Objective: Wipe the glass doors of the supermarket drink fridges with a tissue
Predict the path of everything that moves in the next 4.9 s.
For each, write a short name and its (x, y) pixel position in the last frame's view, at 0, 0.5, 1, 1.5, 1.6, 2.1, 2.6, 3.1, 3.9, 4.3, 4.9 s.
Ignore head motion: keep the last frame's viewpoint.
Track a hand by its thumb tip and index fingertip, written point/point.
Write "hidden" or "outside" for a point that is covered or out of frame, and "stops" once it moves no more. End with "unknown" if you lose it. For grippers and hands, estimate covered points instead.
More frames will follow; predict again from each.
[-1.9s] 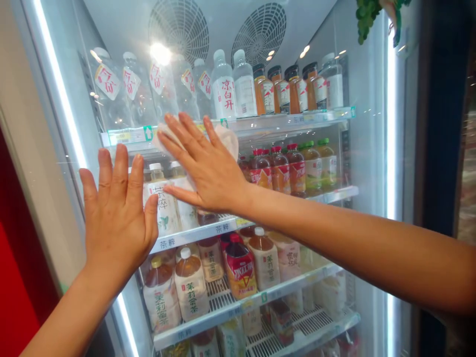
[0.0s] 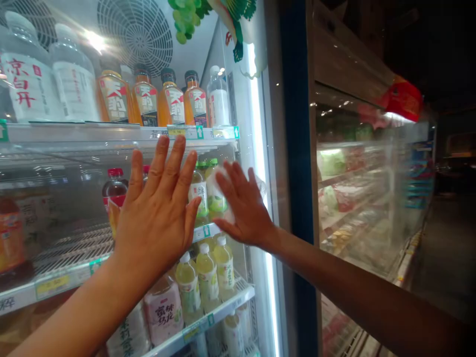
white tissue: (232, 192) (253, 195) (215, 228) (155, 233) (139, 235) outside outside outside outside (126, 268) (233, 287)
left hand: (198, 197)/(202, 145) (212, 206)/(221, 162) (178, 242)/(178, 199) (104, 278)/(84, 236) (75, 288)/(39, 246) outside unknown
right hand: (210, 217)/(221, 166) (223, 234)/(238, 184) (187, 269)/(197, 207) (117, 284)/(131, 230) (98, 289)/(112, 233) outside outside outside outside (89, 314)/(105, 267) (210, 293)/(224, 256)

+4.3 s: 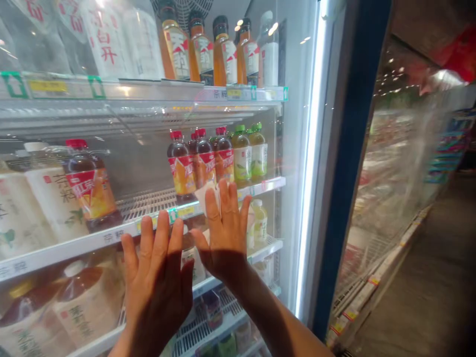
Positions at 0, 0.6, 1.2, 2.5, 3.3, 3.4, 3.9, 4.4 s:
white tissue: (222, 204) (296, 226) (315, 183) (135, 269) outside outside (86, 264) (221, 220)
left hand: (185, 258)/(182, 225) (264, 245)/(277, 213) (276, 235)/(285, 205) outside unknown
right hand: (196, 237)/(211, 201) (272, 232)/(287, 203) (291, 207)/(311, 181) (103, 284)/(111, 245) outside outside (69, 301)/(30, 273) (202, 242)/(207, 212)

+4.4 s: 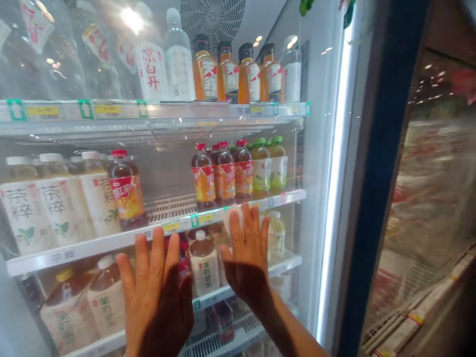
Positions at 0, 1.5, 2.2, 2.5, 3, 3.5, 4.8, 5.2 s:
white tissue: (244, 228) (335, 212) (242, 214) (170, 216) (65, 255) (143, 332) outside outside
left hand: (182, 270)/(177, 240) (313, 250)/(322, 221) (186, 267)/(185, 233) (101, 274)/(65, 244) outside (91, 344)/(61, 324) unknown
right hand: (224, 247)/(233, 219) (310, 233)/(332, 209) (215, 242)/(235, 210) (145, 238)/(149, 201) (18, 302)/(4, 257) (110, 352)/(103, 319) outside outside

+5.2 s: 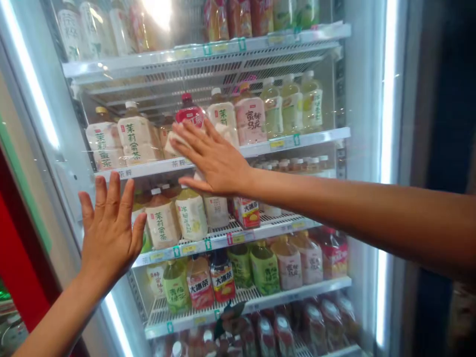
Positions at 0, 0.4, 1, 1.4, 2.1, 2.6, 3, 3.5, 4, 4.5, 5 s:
white tissue: (199, 145) (241, 172) (357, 175) (383, 173) (327, 176) (235, 203) (198, 219) (161, 247) (203, 282) (312, 270) (372, 233)
left hand: (145, 215)/(132, 182) (170, 216)/(163, 181) (283, 210)/(297, 175) (299, 202)/(319, 168) (271, 220)/(285, 190) (198, 253)/(195, 228) (162, 259)/(155, 238) (136, 275)/(124, 255) (174, 285)/(167, 264) (271, 275)/(278, 253) (348, 252)/(366, 229)
right hand: (181, 197)/(170, 155) (212, 221)/(209, 180) (315, 204)/(348, 165) (340, 196)/(371, 152) (290, 199)/(315, 161) (207, 231)/(213, 195) (172, 245)/(173, 210) (140, 273)/(137, 242) (182, 293)/(176, 267) (288, 271)/(297, 246) (345, 249)/(369, 225)

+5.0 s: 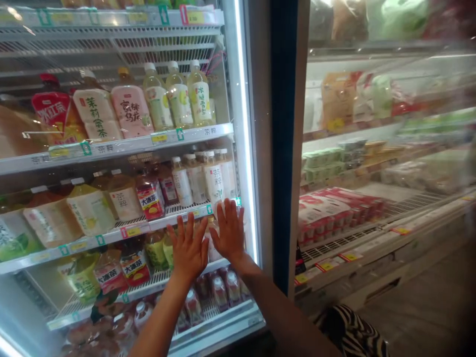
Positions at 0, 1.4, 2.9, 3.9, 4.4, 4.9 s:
white tissue: (227, 220) (112, 262) (91, 269) (85, 242) (95, 253) (80, 257)
left hand: (204, 238)/(204, 221) (78, 272)/(55, 257) (37, 287)/(7, 276) (107, 265)/(87, 231) (118, 241)/(103, 226) (112, 245)/(91, 225)
right hand: (212, 234)/(220, 215) (103, 267)/(91, 248) (84, 287)/(58, 278) (104, 271)/(75, 239) (151, 222)/(142, 200) (150, 222)/(139, 201)

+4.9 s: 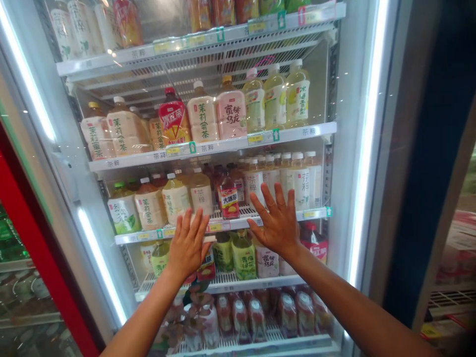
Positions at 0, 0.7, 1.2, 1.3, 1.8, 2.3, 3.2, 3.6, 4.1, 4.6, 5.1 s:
white tissue: (192, 240) (188, 204) (225, 214) (227, 225) (213, 224) (178, 232) (139, 218) (146, 240) (164, 232) (212, 221) (233, 223)
left hand: (210, 234)/(205, 211) (208, 217)/(206, 192) (242, 223)/(241, 197) (245, 231)/(246, 206) (232, 230)/(229, 206) (198, 232)/(189, 212) (161, 220)/(144, 199) (164, 241)/(153, 223) (181, 233)/(172, 213) (231, 227)/(231, 204) (247, 230)/(251, 207)
right hand: (247, 218)/(252, 194) (246, 221)/(247, 198) (253, 217)/(250, 198) (254, 216)/(250, 197) (253, 216)/(250, 197) (253, 217)/(249, 198) (255, 216)/(248, 199) (255, 216)/(249, 197) (255, 216)/(249, 198) (254, 215)/(251, 197) (258, 214)/(270, 192)

